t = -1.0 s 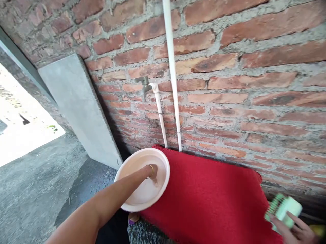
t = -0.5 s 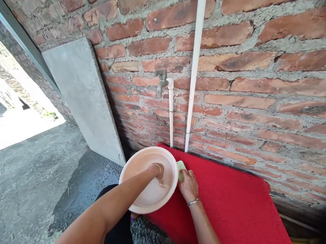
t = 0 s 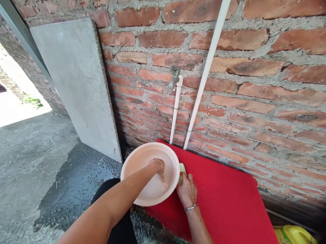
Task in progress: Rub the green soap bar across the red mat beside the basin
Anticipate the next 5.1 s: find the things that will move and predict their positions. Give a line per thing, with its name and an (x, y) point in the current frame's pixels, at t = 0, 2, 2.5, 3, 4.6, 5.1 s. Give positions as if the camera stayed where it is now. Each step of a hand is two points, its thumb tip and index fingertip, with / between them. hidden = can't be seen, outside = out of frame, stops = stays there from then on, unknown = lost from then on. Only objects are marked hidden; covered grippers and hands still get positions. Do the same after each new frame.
light green scrub brush: (182, 172) outside outside (183, 223) hidden (184, 212)
right hand: (179, 180)/(181, 175) outside outside (187, 241)/(184, 226) unknown

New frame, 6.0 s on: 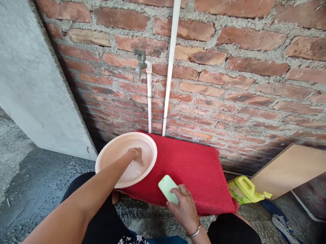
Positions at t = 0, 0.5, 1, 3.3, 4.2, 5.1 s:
light green scrub brush: (169, 190) (203, 196) (238, 202) (181, 166) (170, 162) (177, 146)

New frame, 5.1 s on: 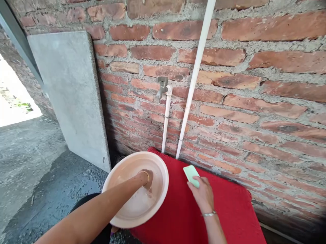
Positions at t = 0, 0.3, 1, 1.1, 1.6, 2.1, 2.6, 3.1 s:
light green scrub brush: (192, 176) (173, 163) (214, 182) (190, 177) (225, 193) (196, 189) (225, 204) (192, 198)
right hand: (190, 182)/(191, 179) (174, 170)/(175, 166) (213, 188)/(214, 187) (190, 184)/(190, 181) (224, 200)/(224, 196) (196, 198)/(196, 193) (224, 212)/(224, 207) (193, 208)/(193, 201)

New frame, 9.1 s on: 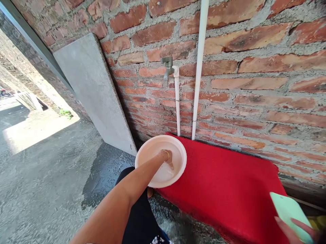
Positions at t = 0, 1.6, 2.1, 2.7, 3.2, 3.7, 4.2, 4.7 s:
light green scrub brush: hidden (193, 193) (199, 185) (205, 177) (243, 185) (234, 180) (216, 167) (289, 201)

